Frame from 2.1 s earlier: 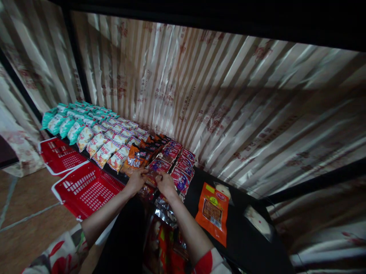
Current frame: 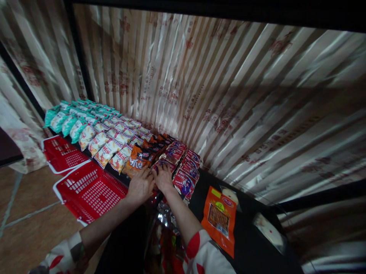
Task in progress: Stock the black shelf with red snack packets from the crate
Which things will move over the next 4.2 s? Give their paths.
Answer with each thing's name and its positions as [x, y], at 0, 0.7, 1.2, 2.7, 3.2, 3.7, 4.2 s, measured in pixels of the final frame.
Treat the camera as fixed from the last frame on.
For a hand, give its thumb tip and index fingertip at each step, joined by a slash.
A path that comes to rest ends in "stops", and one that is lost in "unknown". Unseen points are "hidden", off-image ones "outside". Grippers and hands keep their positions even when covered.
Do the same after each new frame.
red and clear snack packet: [157, 173] [158, 173] [157, 172] [160, 169] [161, 168] [160, 168] [152, 180]
left hand: [154, 180]/[155, 175] [158, 194]/[154, 178] [157, 202]/[155, 180] [163, 189]/[160, 177] [163, 188]/[161, 178] [163, 187]/[161, 177] [172, 208]/[177, 199]

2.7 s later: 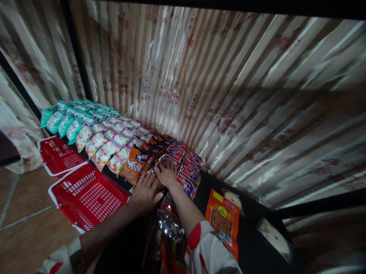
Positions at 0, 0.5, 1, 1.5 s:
red and clear snack packet: [160, 171] [160, 171] [160, 171] [151, 183]
left hand: [162, 194]/[160, 180] [162, 192]/[160, 181] [162, 191]/[161, 180] [172, 215]/[177, 205]

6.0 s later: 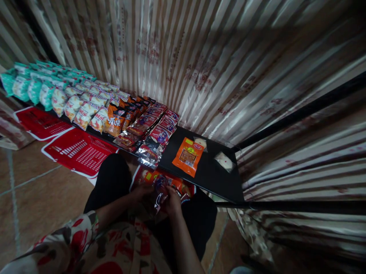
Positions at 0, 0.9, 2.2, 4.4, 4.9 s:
red and clear snack packet: [160, 195] [166, 195] [163, 167] [167, 168] [167, 171]
left hand: [157, 188]/[156, 191] [162, 194]/[161, 194] [159, 164]/[156, 166] [164, 166]/[164, 166] [166, 172]/[164, 170]

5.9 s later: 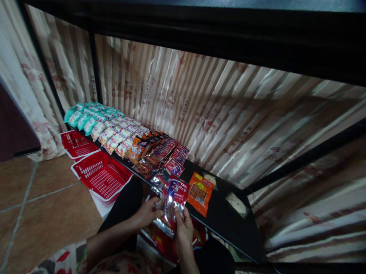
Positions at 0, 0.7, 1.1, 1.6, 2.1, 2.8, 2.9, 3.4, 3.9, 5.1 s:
red and clear snack packet: [173, 203] [167, 200] [167, 197] [168, 195] [163, 185] [153, 164] [152, 165] [151, 161] [153, 159] [154, 157]
left hand: [164, 214]/[164, 207] [158, 207]/[159, 200] [157, 204]/[159, 194] [156, 202]/[159, 190] [152, 190]/[153, 182] [142, 168]/[143, 165] [142, 166]/[143, 163] [138, 167]/[141, 163] [148, 161]/[151, 160] [153, 164]/[154, 157]
right hand: [177, 207]/[179, 201] [171, 205]/[173, 198] [171, 201]/[173, 195] [172, 197]/[174, 192] [166, 187]/[168, 185] [155, 166]/[163, 160] [155, 165]/[162, 158] [154, 164]/[154, 161] [155, 164]/[155, 160] [155, 160]/[154, 156]

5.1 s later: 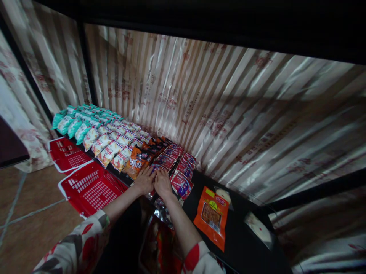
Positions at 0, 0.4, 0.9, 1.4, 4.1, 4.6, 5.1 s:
red and clear snack packet: [157, 172] [156, 171] [156, 171] [156, 171] [153, 181] stops
right hand: [158, 176]/[156, 170] [157, 177]/[156, 169] [157, 175]/[156, 169] [159, 174]/[157, 168] outside outside outside

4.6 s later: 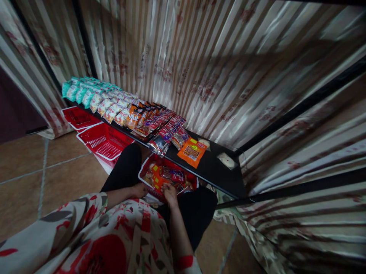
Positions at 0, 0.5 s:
left hand: [147, 194]/[144, 198] [153, 196]/[152, 200]

